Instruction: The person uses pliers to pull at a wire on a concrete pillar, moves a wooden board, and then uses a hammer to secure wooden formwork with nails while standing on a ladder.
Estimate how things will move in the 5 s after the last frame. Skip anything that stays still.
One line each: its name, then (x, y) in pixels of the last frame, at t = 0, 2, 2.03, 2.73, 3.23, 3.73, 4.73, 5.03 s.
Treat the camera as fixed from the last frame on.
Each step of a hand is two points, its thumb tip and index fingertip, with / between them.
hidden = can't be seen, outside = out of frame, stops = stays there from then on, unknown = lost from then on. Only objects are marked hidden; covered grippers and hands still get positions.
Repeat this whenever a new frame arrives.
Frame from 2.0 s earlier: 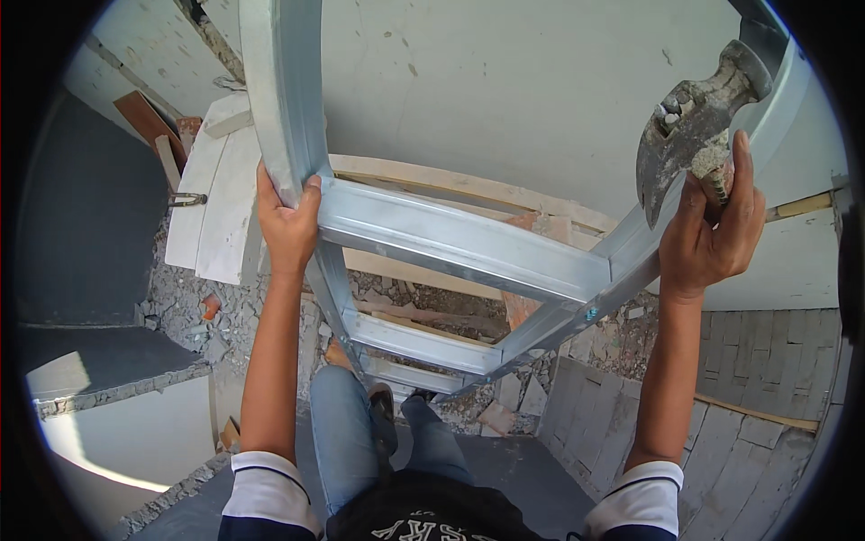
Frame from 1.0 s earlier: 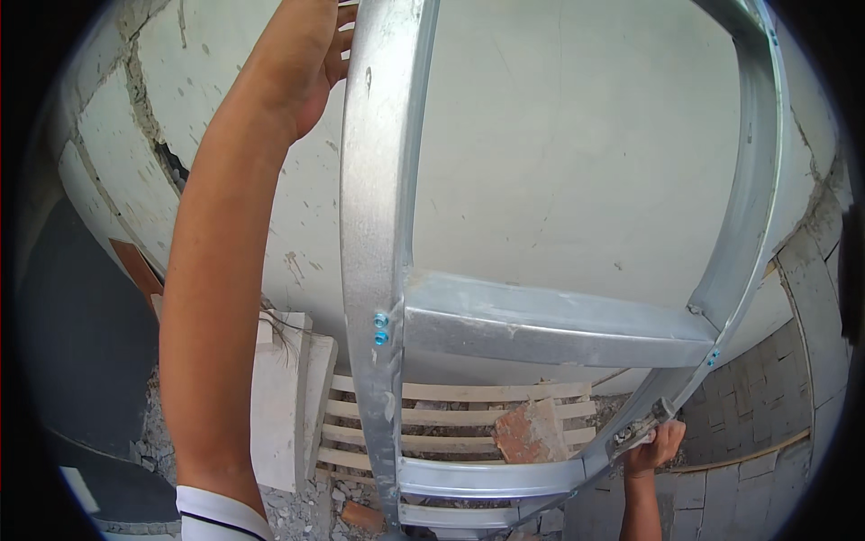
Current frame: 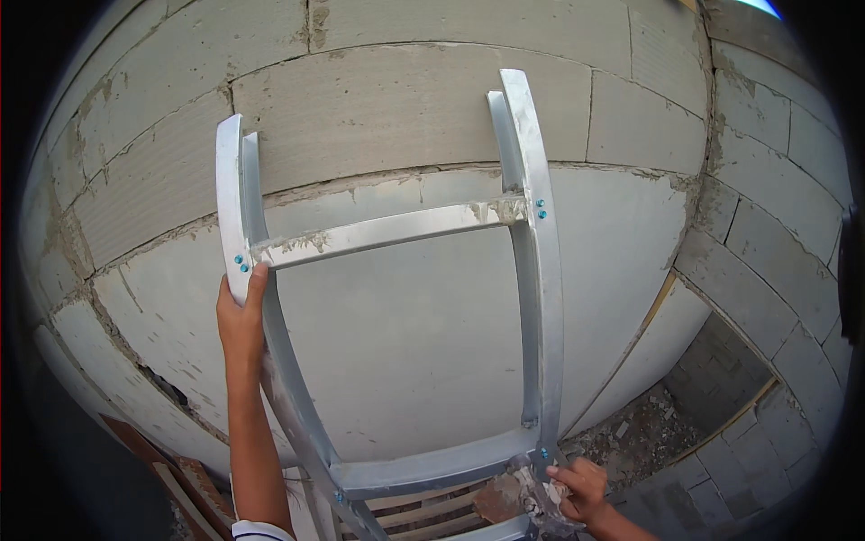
claw hammer: (543, 503) (567, 175) (566, 175) (550, 197) (542, 200) (546, 193) (557, 135) outside
left hand: (246, 273)/(241, 269) (253, 333)/(239, 340) (250, 333)/(237, 339) (207, 248)/(207, 264) (245, 364)/(239, 354) (264, 292)/(244, 295) outside unknown
right hand: (541, 492)/(547, 464) (543, 186)/(553, 184) (542, 184)/(552, 183) (526, 200)/(538, 191) (531, 202)/(534, 203) (543, 203)/(547, 206) (564, 132)/(570, 156) outside

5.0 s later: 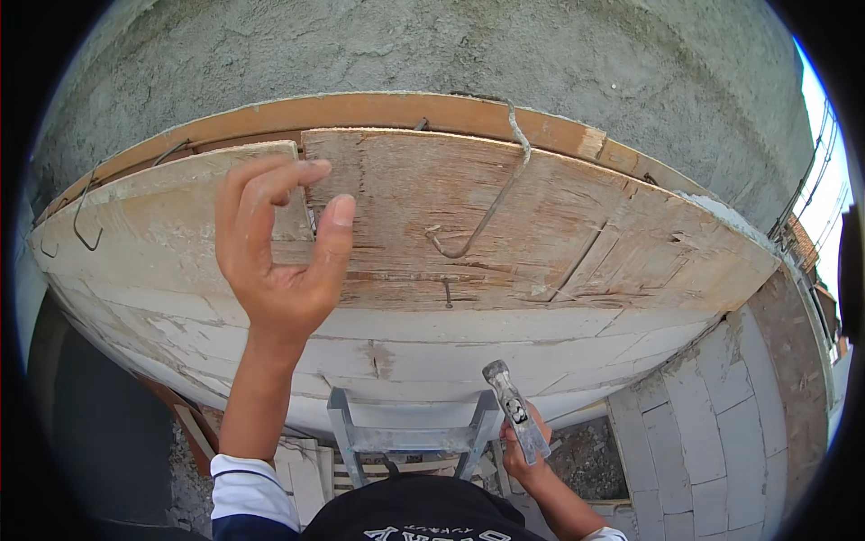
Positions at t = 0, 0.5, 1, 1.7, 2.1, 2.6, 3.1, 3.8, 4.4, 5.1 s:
claw hammer: (518, 414) (483, 370) (489, 366) (542, 364) (519, 368) (479, 387) (492, 387) (466, 386) (477, 369) (469, 375)
left hand: (340, 189)/(319, 160) (316, 91)/(285, 153) (315, 92)/(282, 155) (328, 101)/(302, 153) (332, 99)/(303, 151) (326, 107)/(292, 157) (330, 121)/(289, 158) (327, 140)/(287, 159) (323, 159)/(279, 148) (315, 150)/(290, 107)
right hand: (500, 425)/(506, 402) (478, 391)/(489, 367) (484, 392)/(490, 369) (505, 383)/(497, 381) (508, 396)/(500, 388) (482, 418)/(482, 396) (496, 417)/(496, 399) (485, 405)/(487, 394) (486, 383)/(486, 369) (478, 381)/(481, 370)

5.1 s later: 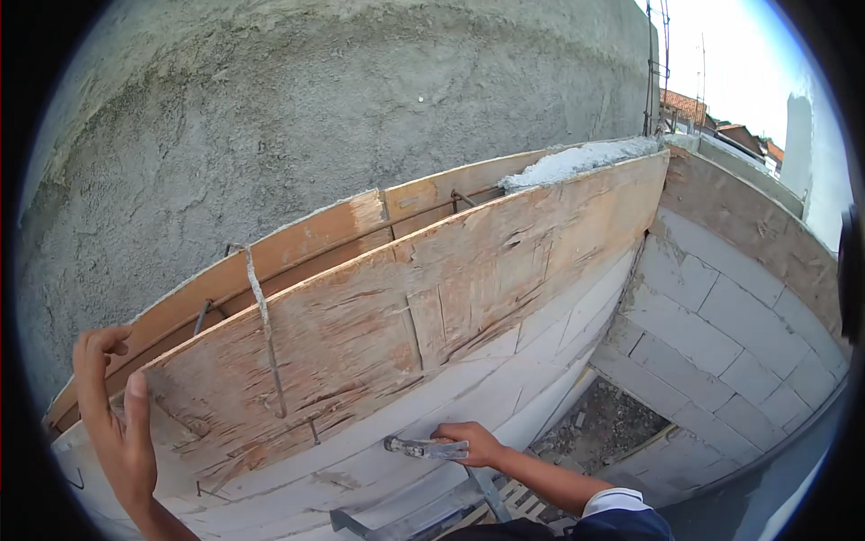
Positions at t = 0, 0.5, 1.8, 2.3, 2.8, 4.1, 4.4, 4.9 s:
claw hammer: (430, 448) (500, 443) (652, 163) (644, 166) (663, 206) (622, 265) (635, 273) (619, 272)
left hand: (157, 386)/(128, 356) (199, 372)/(172, 340) (229, 381)/(193, 346) unknown
right hand: (440, 448)/(438, 438) (499, 454)/(498, 448) (637, 161)/(630, 184) (630, 164)/(627, 176) (650, 205)/(640, 207) (625, 256)/(608, 265) (638, 264)/(620, 272) (627, 262)/(610, 273)

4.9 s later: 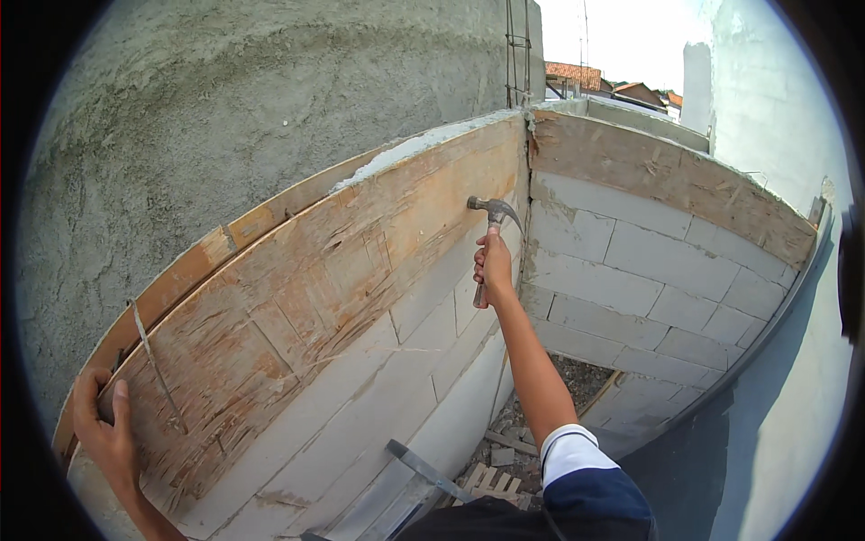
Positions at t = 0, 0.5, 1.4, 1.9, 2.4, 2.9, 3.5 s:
claw hammer: (491, 241) (469, 254) (411, 261) (408, 292) (405, 321) (402, 347) (399, 444)
left hand: (115, 384)/(106, 385) (119, 385)/(107, 385) (134, 376)/(115, 377) (132, 424)/(93, 405) outside outside outside
right hand: (495, 229)/(482, 244) (478, 252)/(466, 262) (415, 314)/(422, 294) (419, 309)/(420, 291) (425, 299)/(424, 286) (434, 375)/(428, 358) (405, 443)/(394, 436)

